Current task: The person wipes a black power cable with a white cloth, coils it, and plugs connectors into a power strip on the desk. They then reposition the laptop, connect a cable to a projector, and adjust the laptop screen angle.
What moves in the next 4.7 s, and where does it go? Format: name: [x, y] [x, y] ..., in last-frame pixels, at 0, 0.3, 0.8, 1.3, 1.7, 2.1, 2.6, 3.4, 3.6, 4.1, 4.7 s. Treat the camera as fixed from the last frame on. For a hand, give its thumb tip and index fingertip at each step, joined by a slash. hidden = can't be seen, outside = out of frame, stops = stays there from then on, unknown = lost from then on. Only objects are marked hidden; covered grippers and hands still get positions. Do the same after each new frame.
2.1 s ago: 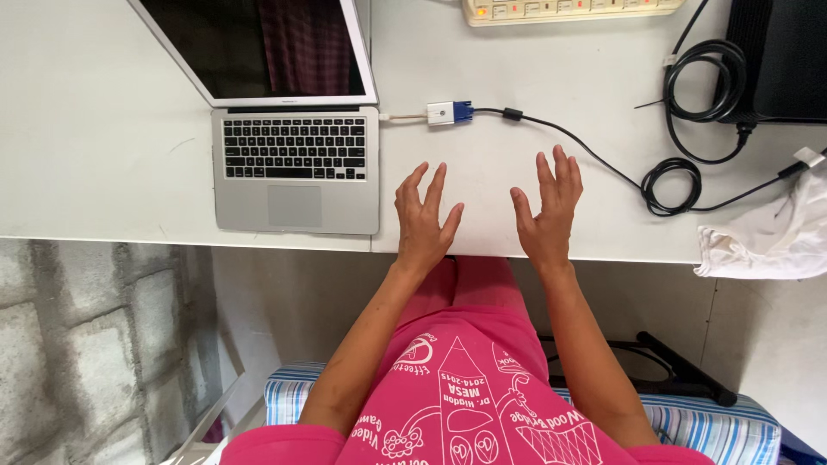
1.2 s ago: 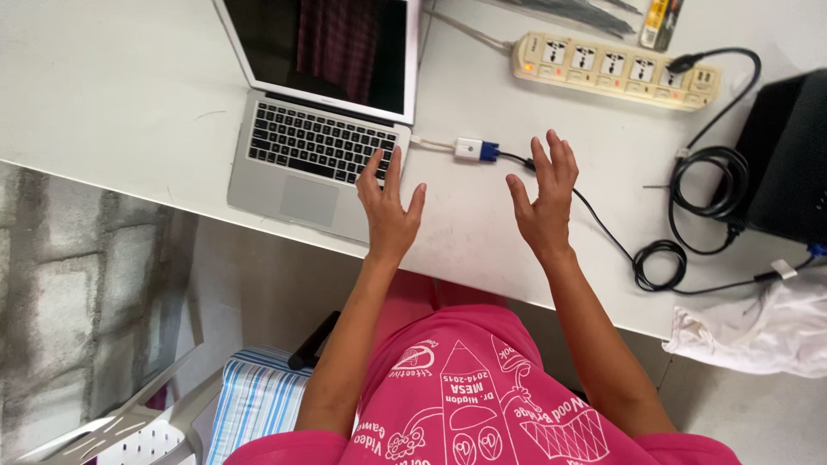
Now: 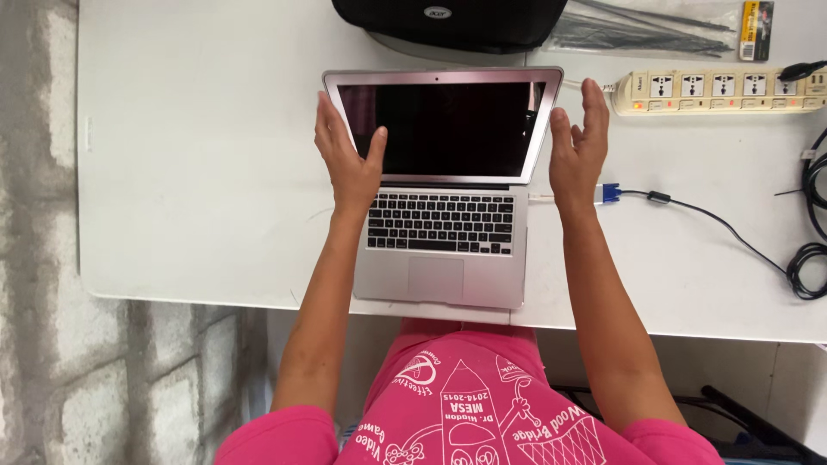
left hand: [383, 130]/[325, 95] [353, 93]/[320, 80] [328, 81]/[340, 100] [324, 88]/[329, 107] [318, 90]/[322, 105] [314, 100]/[317, 115] [309, 106]/[313, 120] [309, 109]/[322, 115] [291, 111]/[320, 122] [297, 119]/[316, 122] [300, 113]/[327, 112]
right hand: [558, 109]/[585, 78] [554, 87]/[572, 68] [574, 60]/[546, 89] [557, 72]/[554, 97] [554, 77]/[557, 104] [553, 85]/[553, 111] [553, 93]/[553, 118] [557, 94]/[530, 108] [559, 92]/[529, 106] [552, 105]/[529, 116] [573, 119]/[546, 113]

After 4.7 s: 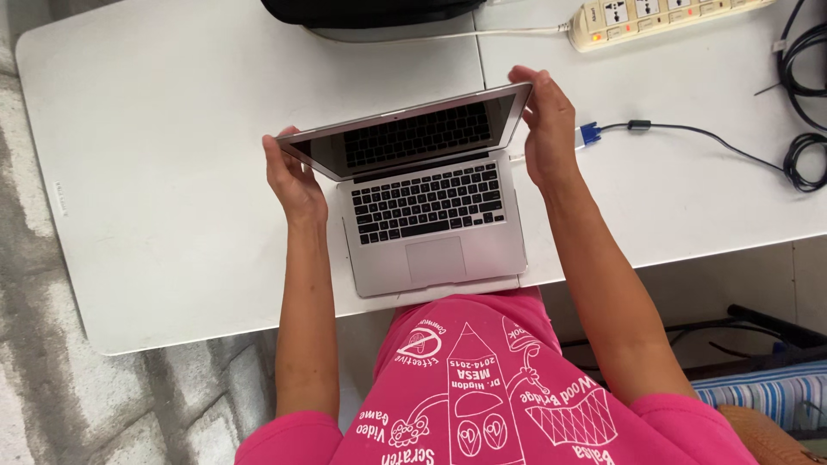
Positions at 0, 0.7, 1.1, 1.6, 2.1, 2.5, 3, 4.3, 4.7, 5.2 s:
silver laptop: [424, 181] [425, 180] [430, 179] [433, 176] [454, 175] [473, 175] [490, 177] [525, 159] [530, 162] [531, 163]
left hand: [267, 144]/[293, 132] [320, 206]/[331, 208] [330, 201]/[341, 206] [330, 200]/[345, 207] [348, 197]/[365, 204] [368, 194]/[382, 200] [384, 195]/[397, 200] [423, 179]/[433, 183] [428, 184]/[441, 185] [433, 190]/[446, 189]
right hand: [545, 79]/[516, 77] [524, 184]/[515, 186] [512, 187]/[516, 185] [509, 188]/[513, 186] [529, 192]/[535, 191] [550, 193]/[554, 190] [568, 194]/[572, 192] [607, 174]/[607, 168] stops

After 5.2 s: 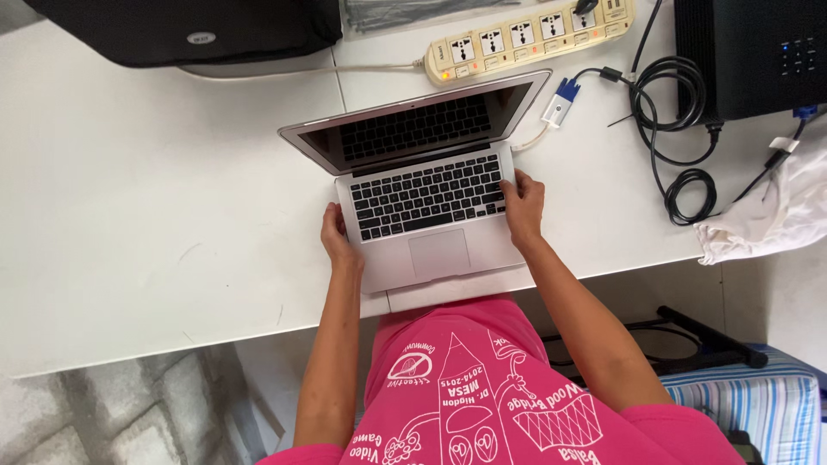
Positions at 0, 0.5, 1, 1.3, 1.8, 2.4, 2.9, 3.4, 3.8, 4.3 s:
silver laptop: [425, 172] [425, 170] [415, 173] [402, 181] [391, 173] [397, 172] [424, 141] stops
left hand: [330, 206]/[348, 202] [329, 202]/[343, 197] [321, 201]/[334, 197] [275, 182]/[268, 166] [234, 131]/[258, 162] [241, 119]/[267, 113] [340, 152]/[263, 128] [523, 180]/[501, 124] [583, 191]/[594, 143] [666, 183]/[698, 137]
right hand: [503, 182]/[508, 172] [504, 180]/[516, 168] [498, 175]/[511, 165] [528, 118]/[513, 110] [504, 69]/[482, 83] [505, 63]/[485, 73] [553, 109]/[541, 96] [653, 142]/[647, 133] [694, 180]/[690, 175] [682, 180]/[705, 166]

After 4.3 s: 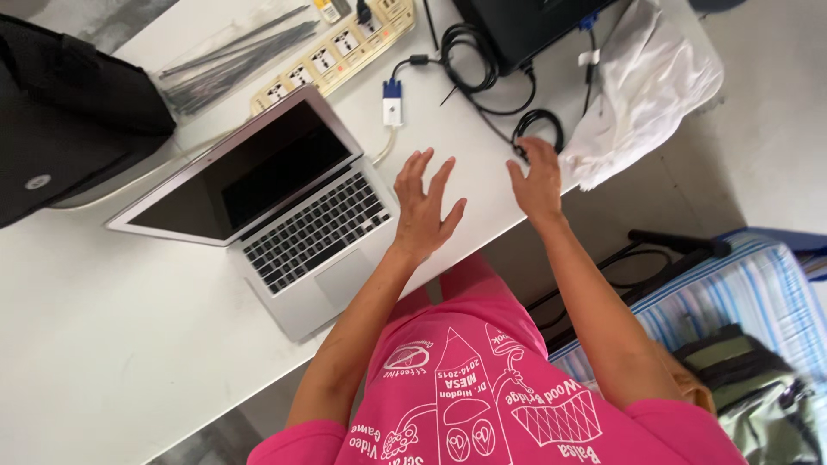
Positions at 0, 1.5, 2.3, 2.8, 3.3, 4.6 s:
black Acer projector: [523, 23] [523, 23] [523, 23] [523, 23] outside outside
black VGA cable with blue plugs: [522, 139] [531, 138] [550, 107] [625, 34] stops
left hand: [462, 201]/[451, 160] [482, 159]/[482, 148] [506, 146]/[501, 126] [523, 65]/[476, 80] [513, 53]/[482, 75] [504, 57]/[484, 71]
right hand: [509, 164]/[519, 142] [523, 165]/[527, 131] [545, 94]/[560, 75] outside outside outside

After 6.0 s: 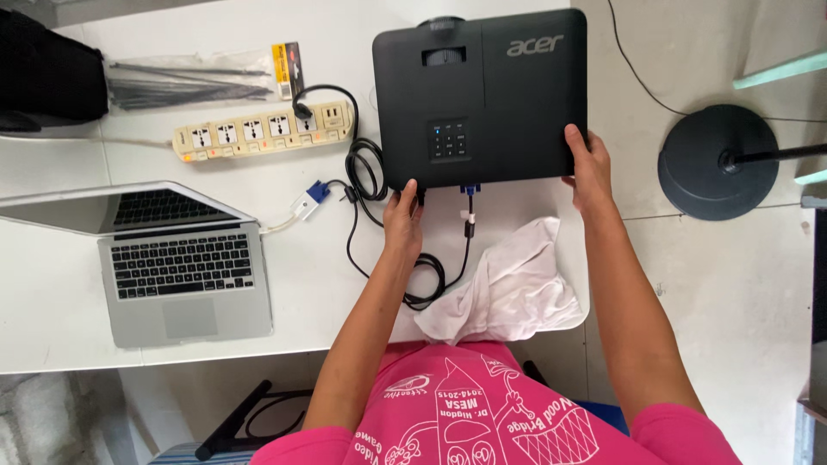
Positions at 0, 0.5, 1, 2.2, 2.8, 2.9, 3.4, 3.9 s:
black Acer projector: [481, 101] [488, 72] stops
black VGA cable with blue plugs: [419, 284] [419, 284] [419, 284] [380, 221] [378, 222] [377, 222] [375, 226] [360, 222]
coiled black power cable: [367, 169] [367, 169] [367, 169] [361, 127] [363, 129] [363, 130] [351, 128] [336, 130]
left hand: [412, 184]/[411, 181] [389, 191]/[375, 184] [348, 169]/[342, 159] [371, 157]/[361, 145] [367, 158]/[361, 146] [367, 159]/[360, 145] [361, 191]/[357, 171] [344, 188]/[351, 169]
right hand: [571, 129]/[576, 133] [553, 165]/[592, 150] [415, 195]/[416, 177] [374, 180]/[382, 152] [382, 186]/[381, 168] [384, 183]/[383, 173] [381, 184]/[379, 174] [376, 190]/[375, 176]

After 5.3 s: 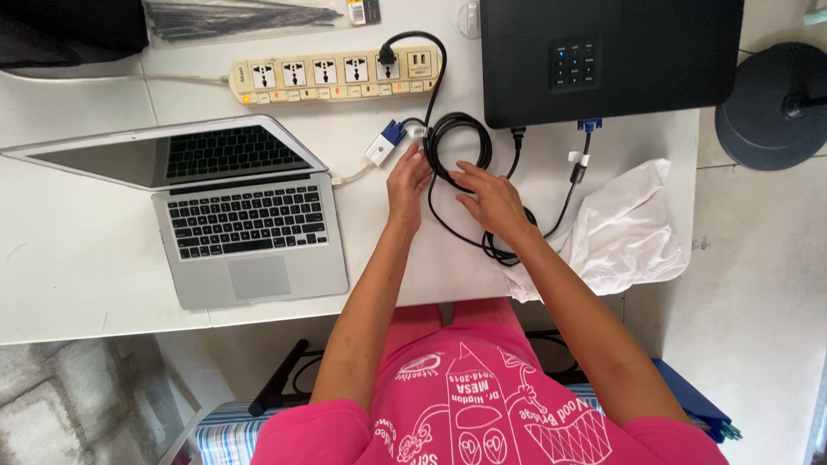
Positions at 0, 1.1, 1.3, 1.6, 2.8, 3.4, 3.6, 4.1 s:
black VGA cable with blue plugs: [491, 245] [486, 247] [487, 248] [488, 251] [506, 231] [517, 228] [495, 241] [513, 231]
left hand: [416, 155]/[417, 143] [422, 196]/[429, 190] [416, 203]/[421, 194] [418, 205]/[422, 195] [439, 179]/[442, 173] [429, 215]/[419, 198] [445, 224]/[437, 200] [482, 266]/[506, 247]
right hand: [458, 198]/[451, 171] [456, 195]/[456, 182] [457, 194]/[459, 180] [457, 193]/[459, 179] [438, 219]/[448, 216] [461, 233]/[465, 218] [495, 240]/[504, 222] [535, 249]/[572, 214]

